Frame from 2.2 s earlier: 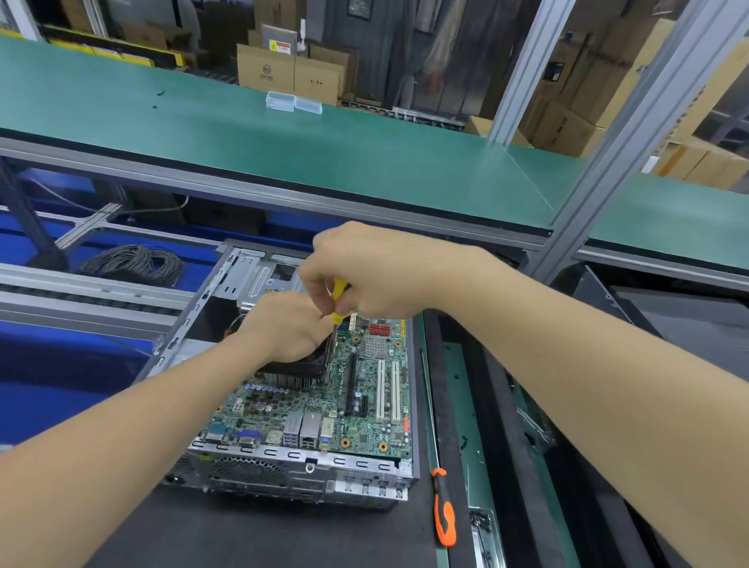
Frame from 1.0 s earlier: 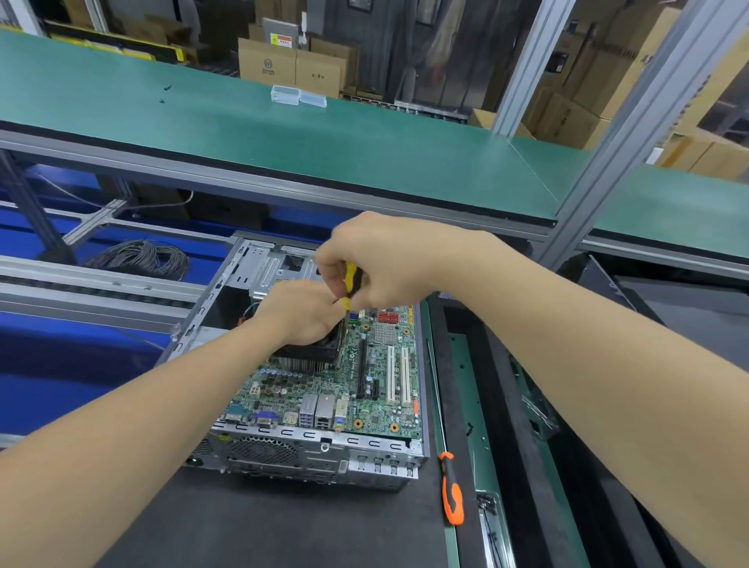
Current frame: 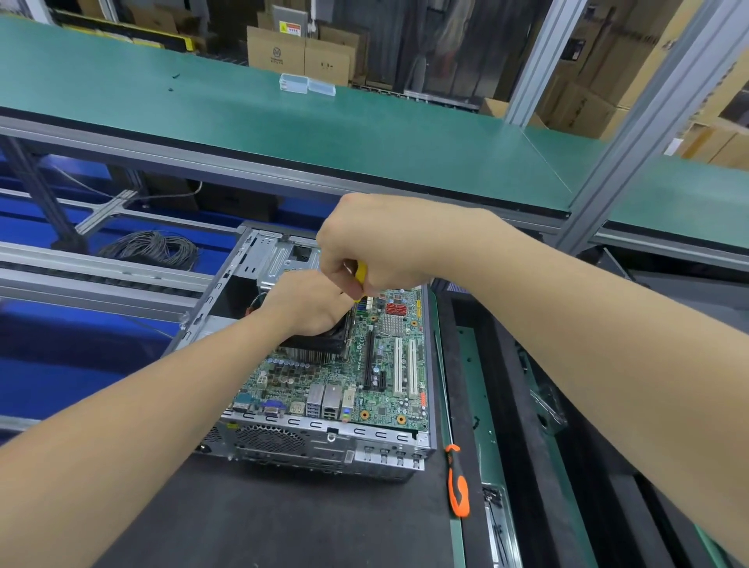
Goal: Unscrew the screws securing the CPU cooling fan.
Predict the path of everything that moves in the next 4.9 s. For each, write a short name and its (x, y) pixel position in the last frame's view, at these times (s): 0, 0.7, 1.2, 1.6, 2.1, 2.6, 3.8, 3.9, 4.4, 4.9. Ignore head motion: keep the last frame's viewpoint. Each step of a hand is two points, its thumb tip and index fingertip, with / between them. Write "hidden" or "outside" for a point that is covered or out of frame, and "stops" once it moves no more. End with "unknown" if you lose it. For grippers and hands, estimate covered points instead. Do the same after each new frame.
yellow and black screwdriver: (359, 279) (355, 284) (372, 285) (409, 267) (381, 307) (426, 259) (361, 262) (361, 260) (356, 277) (348, 279)
black CPU cooling fan with heatsink: (320, 335) (320, 335) (320, 335) (318, 327) (318, 319) (310, 331) stops
left hand: (347, 287)/(327, 302) (338, 287)/(324, 306) (357, 281)/(340, 301) (333, 359)/(365, 288) (332, 359)/(348, 294) (355, 308)/(372, 272) (358, 305)/(367, 309) (361, 305)/(366, 312) (359, 319)/(339, 315) (354, 316)/(342, 309)
right hand: (375, 273)/(359, 290) (333, 291)/(345, 278) (382, 286)/(360, 286) (404, 260)/(409, 274) (382, 303)/(381, 304) (412, 248)/(421, 272) (341, 267)/(366, 277) (339, 260)/(371, 263) (354, 255)/(343, 270) (315, 230)/(371, 235)

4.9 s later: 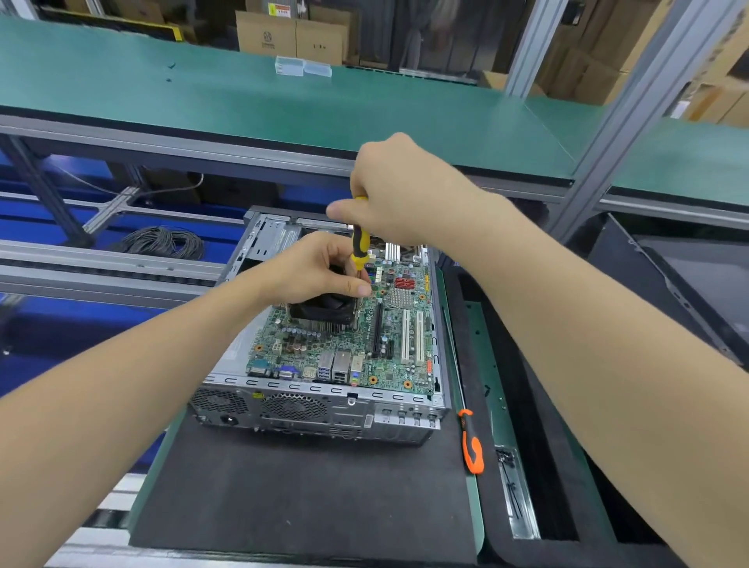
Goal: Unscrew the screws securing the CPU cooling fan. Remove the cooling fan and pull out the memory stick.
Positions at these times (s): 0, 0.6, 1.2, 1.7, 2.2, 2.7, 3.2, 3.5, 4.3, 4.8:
yellow and black screwdriver: (360, 248) (366, 229) (447, 279) (496, 320) (391, 294) (568, 231) hidden hidden hidden (519, 344)
black CPU cooling fan with heatsink: (324, 307) (331, 293) (355, 240) (362, 223) (274, 203) (504, 196) (605, 332) (589, 374) (566, 422) (569, 415)
left hand: (367, 287)/(355, 282) (356, 332)/(366, 261) (380, 265)/(372, 209) (388, 235)/(374, 201) (303, 206)/(282, 173) (506, 242)/(503, 165) (625, 367)/(613, 308) (610, 376)/(597, 345) (555, 390)/(570, 386) (510, 293)/(531, 296)
right hand: (327, 203)/(381, 204) (373, 203)/(353, 199) (434, 233)/(428, 237) (432, 286)/(426, 271) (350, 283)/(345, 275) (492, 240)/(531, 157) (621, 365)/(605, 300) (612, 390)/(598, 349) (575, 438)/(563, 394) (514, 348)/(502, 335)

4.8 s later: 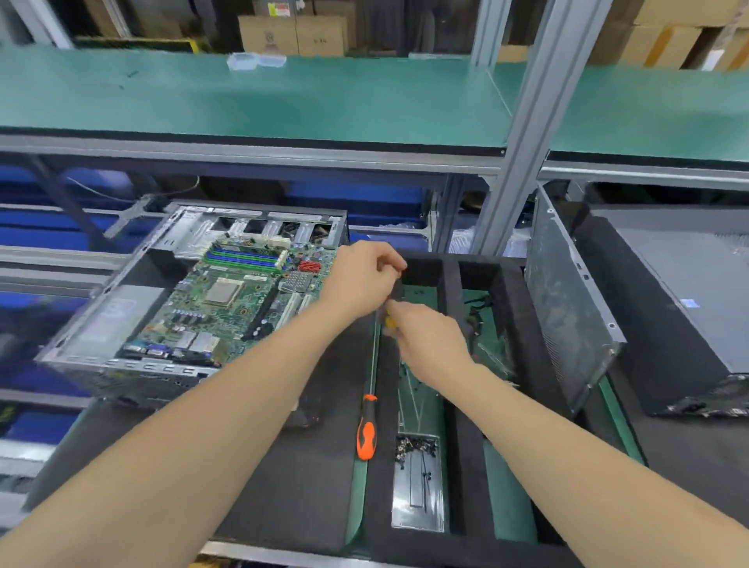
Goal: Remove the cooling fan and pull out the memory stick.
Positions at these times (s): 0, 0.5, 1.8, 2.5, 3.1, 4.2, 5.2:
yellow and black screwdriver: (391, 322) (336, 398) (337, 413) stops
green memory stick: (240, 265) (240, 265) (240, 265) (245, 265) (242, 265) (283, 200) (388, 343)
left hand: (385, 268)/(406, 271) (253, 264)/(277, 262) (187, 239)/(195, 244) (200, 235)/(176, 253) (196, 239)/(185, 250) (275, 184)/(269, 171) (377, 312)/(377, 314)
right hand: (401, 327)/(389, 315) (339, 417)/(324, 394) (290, 245)/(291, 259) (286, 242)/(298, 253) (291, 244)/(294, 252) (306, 217)/(301, 219) (393, 333)/(394, 331)

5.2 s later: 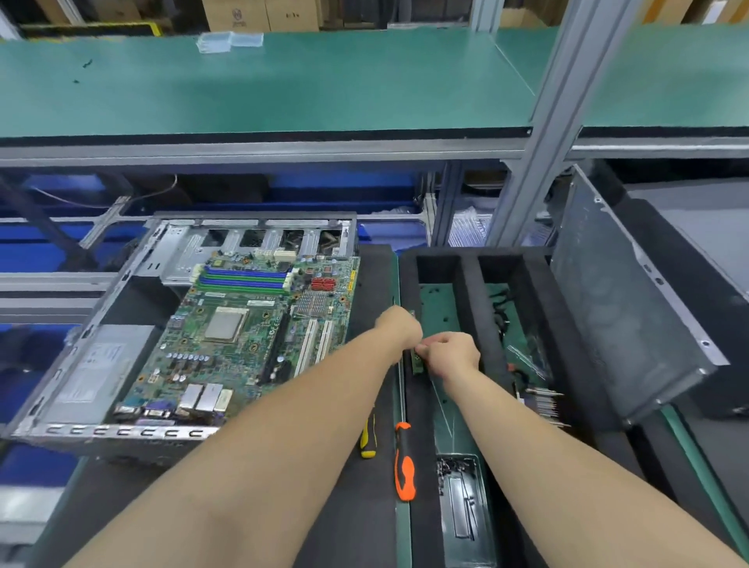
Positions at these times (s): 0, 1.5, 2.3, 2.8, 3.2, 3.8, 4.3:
green memory stick: (415, 358) (376, 339) stops
left hand: (402, 326)/(400, 327) (214, 311)/(222, 287) (222, 301)/(224, 271) (220, 301)/(223, 272) (218, 308)/(206, 301) (231, 315)/(213, 302) (236, 309)/(212, 313)
right hand: (420, 346)/(421, 345) (219, 335)/(236, 314) (224, 337)/(249, 328) (238, 289)/(257, 298) (240, 279)/(255, 299) stops

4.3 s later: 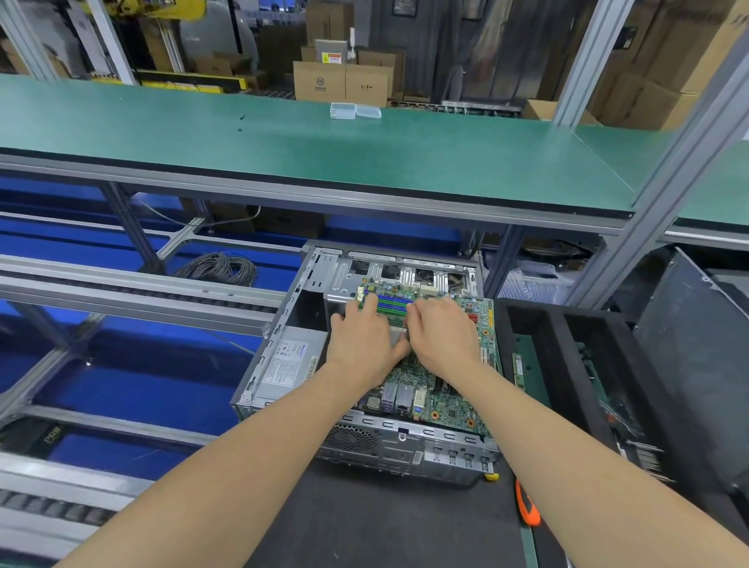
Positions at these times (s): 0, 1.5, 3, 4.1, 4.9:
square CPU chip: (395, 339) (395, 339) (395, 339) (382, 323) (433, 287)
left hand: (405, 329)/(372, 330) (402, 345)/(390, 334) (402, 344)/(390, 329) (388, 315)/(363, 334) (436, 261)/(426, 302)
right hand: (414, 303)/(418, 323) (414, 302)/(418, 323) (414, 302)/(420, 324) (414, 303)/(418, 327) (432, 303)/(443, 269)

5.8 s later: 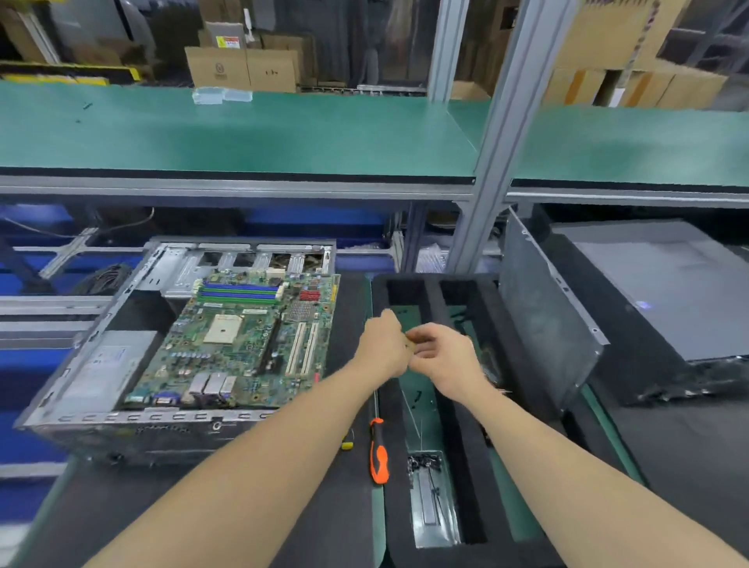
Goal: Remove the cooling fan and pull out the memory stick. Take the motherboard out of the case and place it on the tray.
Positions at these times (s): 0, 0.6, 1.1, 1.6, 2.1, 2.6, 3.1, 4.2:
square CPU chip: (411, 345) (390, 391) (389, 392) (388, 393) (388, 393) hidden hidden hidden
left hand: (399, 344)/(393, 330) (366, 406)/(380, 380) (387, 382)/(396, 361) (293, 278)/(312, 262) (192, 302)/(190, 299) (229, 306)/(225, 285) (224, 312)/(236, 286) (223, 313)/(236, 288)
right hand: (409, 362)/(408, 340) (398, 406)/(393, 382) (399, 393)/(396, 385) (341, 307)/(340, 301) (315, 307)/(339, 309) (227, 290)/(242, 322) (220, 316)/(244, 333) (216, 336)/(239, 337)

